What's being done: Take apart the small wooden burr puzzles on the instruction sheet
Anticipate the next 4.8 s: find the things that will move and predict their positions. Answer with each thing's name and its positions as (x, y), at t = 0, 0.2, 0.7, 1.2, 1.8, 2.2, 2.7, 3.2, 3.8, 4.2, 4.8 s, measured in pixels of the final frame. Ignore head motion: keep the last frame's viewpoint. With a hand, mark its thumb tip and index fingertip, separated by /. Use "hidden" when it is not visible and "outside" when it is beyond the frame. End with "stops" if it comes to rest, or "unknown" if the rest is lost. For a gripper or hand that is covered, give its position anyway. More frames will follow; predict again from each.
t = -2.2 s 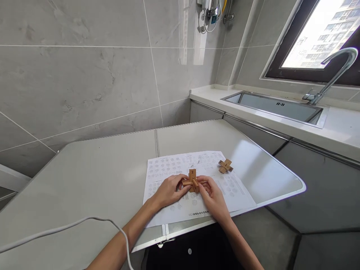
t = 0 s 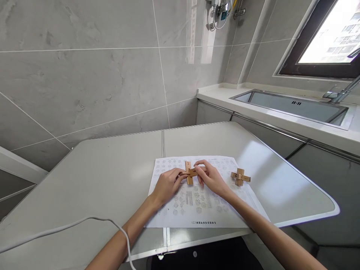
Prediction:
left hand: (186, 176)/(188, 177) (187, 175)/(187, 175) (189, 177)/(184, 174) (191, 186)/(182, 163) (191, 188)/(181, 163) (193, 189)/(183, 164) (193, 188)/(184, 165) (193, 190)/(184, 165) (193, 189)/(186, 166) (194, 191)/(184, 166) (194, 193)/(186, 166)
right hand: (195, 168)/(194, 170) (193, 168)/(193, 172) (192, 172)/(191, 173) (191, 174)/(193, 176) (191, 175)/(191, 177) (191, 177)/(191, 176) (191, 176)/(190, 177) (191, 175)/(190, 177) (193, 172)/(195, 178) stops

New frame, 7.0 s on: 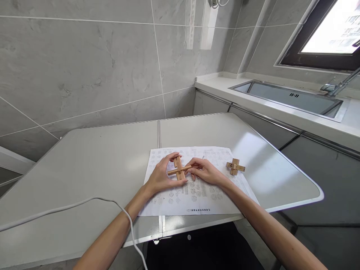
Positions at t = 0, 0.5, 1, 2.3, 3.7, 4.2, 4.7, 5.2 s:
flat slotted wooden puzzle piece: (179, 170) (180, 161) (179, 161) (185, 154) (176, 163) (176, 163) (177, 164) (181, 162)
flat slotted wooden puzzle piece: hidden hidden hidden (152, 153) (148, 147) stops
flat slotted wooden puzzle piece: hidden hidden hidden (183, 155) (177, 165) (178, 165) (179, 165) (183, 163)
left hand: (187, 182)/(180, 155) (184, 172)/(174, 149) (181, 165)/(180, 152) (155, 155)/(146, 146) (177, 161)/(179, 160) (177, 160)/(179, 161) (177, 161)/(176, 169) (181, 158)/(178, 167)
right hand: (187, 170)/(187, 171) (188, 165)/(189, 166) (186, 167)/(187, 167) (190, 157)/(194, 160) (183, 168)/(184, 167) (185, 163)/(184, 165) (185, 163)/(184, 164) (188, 161)/(189, 163)

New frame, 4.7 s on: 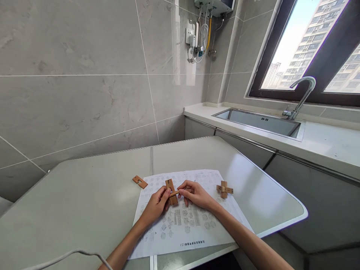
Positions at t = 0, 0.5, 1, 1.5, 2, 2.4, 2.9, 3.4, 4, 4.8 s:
flat slotted wooden puzzle piece: (172, 192) (176, 189) (179, 189) (180, 189) (175, 193) (174, 194) (144, 178) (139, 190) (142, 191) (143, 188)
flat slotted wooden puzzle piece: (173, 194) (177, 191) (180, 191) (181, 191) (173, 194) (171, 199) (165, 200) (153, 175) (150, 176) (150, 176)
chunky wooden block burr puzzle: (224, 190) (224, 190) (224, 190) (224, 190) (224, 190) (224, 190) (224, 190) (224, 190) (229, 190) (235, 189)
left hand: (171, 189)/(171, 198) (175, 186)/(173, 196) (179, 185)/(176, 195) (179, 184)/(179, 193) (175, 183)/(170, 196) (174, 184)/(171, 195) (145, 172)/(143, 184) (134, 183)/(134, 194) (137, 185)/(134, 197) (162, 193)/(153, 203)
right hand: (179, 191)/(179, 192) (182, 188)/(183, 191) (186, 188)/(187, 191) (187, 188)/(188, 191) (184, 189)/(182, 197) (172, 211)/(165, 203) (169, 200)/(162, 203) (155, 173)/(155, 174) (210, 178)/(210, 180) (237, 189)/(239, 185)

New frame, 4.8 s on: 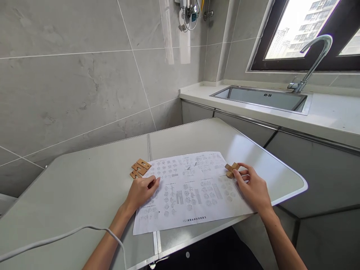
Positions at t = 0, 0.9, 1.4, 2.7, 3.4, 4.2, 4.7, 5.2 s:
chunky wooden block burr puzzle: (232, 170) (183, 183) (183, 189) (184, 189) (181, 186) (181, 183) (181, 186) (181, 181)
left hand: (159, 180)/(150, 190) (189, 196)/(188, 174) (190, 204)/(188, 179) (189, 205)/(186, 168) (188, 197)/(186, 174) (188, 197)/(187, 176) (191, 200)/(188, 180) (189, 188)/(186, 177)
right hand: (234, 170)/(237, 166) (189, 187)/(187, 195) (187, 195)/(185, 197) (191, 184)/(190, 193) (185, 195)/(188, 193) (189, 184)/(189, 188) (190, 183)/(187, 185) (188, 177)/(186, 177)

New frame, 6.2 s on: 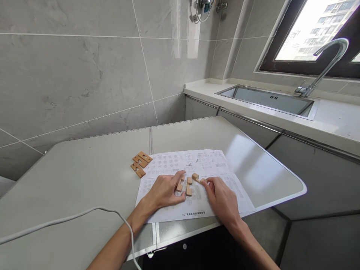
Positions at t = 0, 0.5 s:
left hand: (183, 192)/(186, 174) (194, 201)/(195, 183)
right hand: (203, 181)/(206, 186) (197, 190)/(195, 193)

